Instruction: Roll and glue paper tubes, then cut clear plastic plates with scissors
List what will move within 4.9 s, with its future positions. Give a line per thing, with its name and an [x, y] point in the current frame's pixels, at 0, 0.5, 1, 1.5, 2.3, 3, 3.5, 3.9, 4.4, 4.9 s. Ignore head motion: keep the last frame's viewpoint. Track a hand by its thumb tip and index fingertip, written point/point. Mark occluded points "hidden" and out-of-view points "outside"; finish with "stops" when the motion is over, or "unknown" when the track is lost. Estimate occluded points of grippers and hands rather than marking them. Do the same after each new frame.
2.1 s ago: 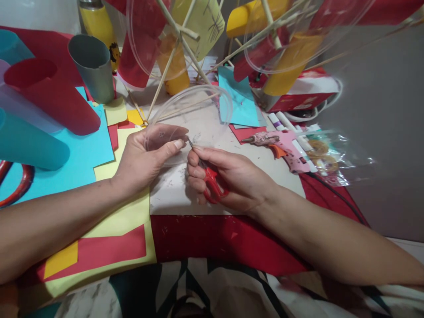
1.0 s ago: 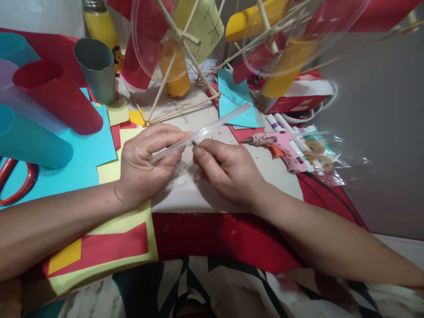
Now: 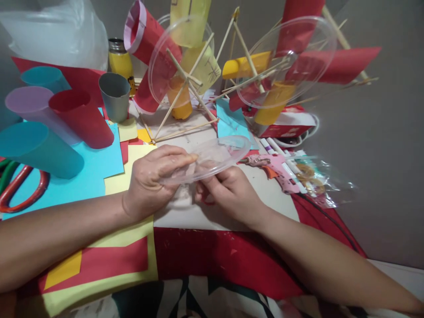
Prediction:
small red-handled scissors: [205, 185] [215, 201] [209, 203] [212, 197] [202, 192] [227, 162] [223, 161] [233, 157] [201, 193] [202, 189]
clear round plastic plate: [207, 160] [206, 166] [214, 180] [208, 165] [184, 150] [184, 156] [183, 158] [182, 153] [186, 155] [191, 153]
left hand: [189, 168]/[202, 163] [190, 173]/[203, 167] [198, 187]/[209, 178] [189, 173]/[201, 165] [181, 152]/[180, 145] [180, 156]/[180, 149] [177, 155]/[176, 150] [175, 153]/[173, 147] [182, 159]/[180, 150] [188, 161]/[188, 151]
right hand: [191, 167]/[198, 190] [198, 168]/[211, 200] [197, 173]/[200, 198] [198, 169]/[203, 191] [201, 195]/[203, 202] [213, 145]/[216, 152] [204, 145]/[215, 156] [226, 131]/[223, 141] [189, 172]/[188, 182] [192, 170]/[190, 179]

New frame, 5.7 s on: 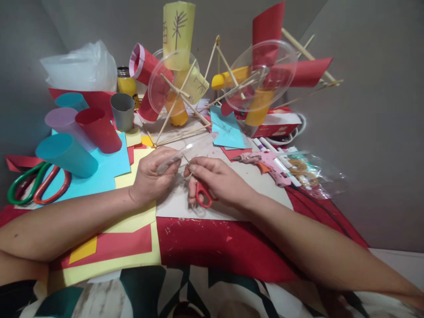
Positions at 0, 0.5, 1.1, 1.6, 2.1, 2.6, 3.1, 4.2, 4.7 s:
small red-handled scissors: [199, 187] [204, 189] [195, 183] [201, 180] [193, 185] [189, 180] stops
clear round plastic plate: [185, 150] [190, 157] [198, 163] [218, 152] [198, 166] [188, 174] stops
clear round plastic plate: hidden hidden hidden hidden hidden hidden hidden [38, 35] [66, 56]
left hand: [181, 162]/[188, 159] [181, 167]/[192, 160] [184, 177]/[188, 152] [164, 192]/[203, 155] [72, 60]/[84, 58] unknown
right hand: [186, 168]/[188, 176] [183, 169]/[187, 175] [189, 167]/[181, 167] [195, 161]/[191, 158] [185, 173]/[180, 168] [180, 181]/[172, 178] [180, 182]/[171, 183] [182, 181]/[172, 176] [182, 180]/[171, 177]

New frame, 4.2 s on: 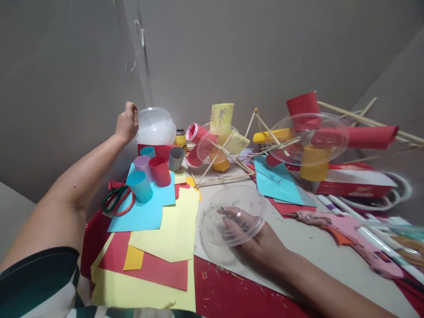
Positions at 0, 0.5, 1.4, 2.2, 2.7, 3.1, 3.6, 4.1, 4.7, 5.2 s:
small red-handled scissors: [231, 220] [231, 221] [268, 221] [262, 218] [249, 212] [244, 209] [262, 211] [250, 201] [254, 204] [244, 199]
clear round plastic plate: [233, 215] [231, 215] [276, 199] [240, 189] [230, 183] [233, 191] [229, 184] stops
clear round plastic plate: [156, 125] [160, 129] [190, 227] [194, 229] stops
right hand: [226, 221]/[216, 214] [226, 220]/[215, 215] [258, 198]/[246, 200] [242, 194]/[237, 199] [229, 197]/[233, 199] [230, 211]/[228, 202] [239, 203]/[233, 200] [233, 203]/[232, 194] [241, 195]/[236, 198] [236, 209]/[230, 207]

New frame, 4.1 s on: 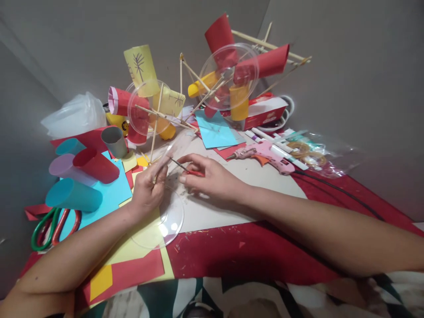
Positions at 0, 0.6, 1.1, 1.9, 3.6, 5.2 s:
small red-handled scissors: [189, 170] [194, 173] [185, 171] [205, 169] [219, 181] [219, 181]
clear round plastic plate: [169, 156] [170, 156] [170, 158] [163, 154] [178, 180] [190, 196]
left hand: [167, 170]/[176, 154] [166, 169]/[172, 154] [168, 171]/[176, 158] [161, 157]/[161, 152] [171, 171]/[171, 167] [186, 193]/[186, 189]
right hand: [178, 178]/[177, 168] [184, 165]/[180, 170] [184, 181]/[178, 182] [207, 174]/[208, 177] outside/[192, 14] [129, 157]/[138, 156]

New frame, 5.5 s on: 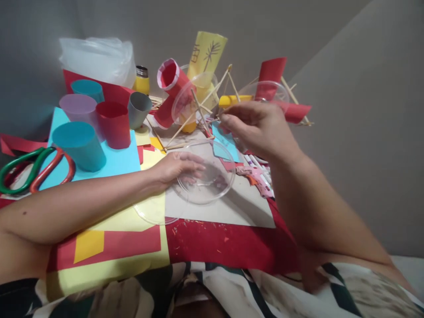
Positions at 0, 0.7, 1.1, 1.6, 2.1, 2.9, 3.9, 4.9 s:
small red-handled scissors: [215, 184] [215, 184] [215, 184] [215, 184] [215, 184] [215, 184] [226, 197] [199, 179]
clear round plastic plate: [202, 171] [213, 170] [213, 172] [233, 160] [226, 159] [213, 159] stops
clear round plastic plate: [159, 199] [159, 199] [159, 199] [159, 199] [162, 198] [164, 204] [179, 204] [191, 203]
left hand: [202, 167]/[203, 163] [209, 172]/[210, 165] [211, 174]/[212, 168] [185, 156]/[183, 153] [172, 173]/[169, 168] [174, 177]/[169, 176] [187, 175]/[185, 176] [216, 176]/[201, 186]
right hand: [220, 120]/[219, 125] [227, 169]/[216, 166] [224, 170]/[216, 165] [239, 158]/[239, 155] [235, 161]/[236, 153] [231, 158]/[236, 143] [238, 203]/[237, 207] [287, 186]/[280, 185]

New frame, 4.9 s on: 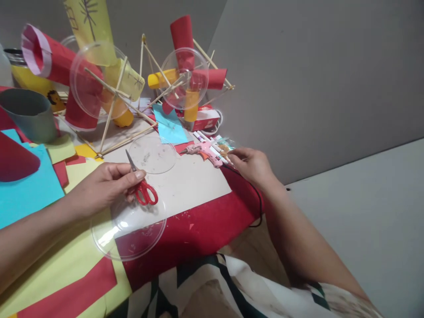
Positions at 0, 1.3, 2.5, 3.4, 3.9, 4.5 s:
small red-handled scissors: [141, 184] [142, 182] [133, 177] [180, 160] [166, 169] [163, 169]
clear round plastic plate: [129, 223] [131, 222] [101, 252] [124, 231] [137, 243] [143, 225]
left hand: [150, 177]/[139, 195] [147, 178]/[140, 191] [138, 163]/[137, 179] [127, 193]/[116, 194] [118, 197]/[122, 201] [127, 183]/[121, 188]
right hand: [228, 156]/[224, 156] [214, 163]/[220, 168] [152, 188]/[146, 157] [174, 158]/[172, 161] [163, 168]/[159, 169] [157, 172]/[153, 172]

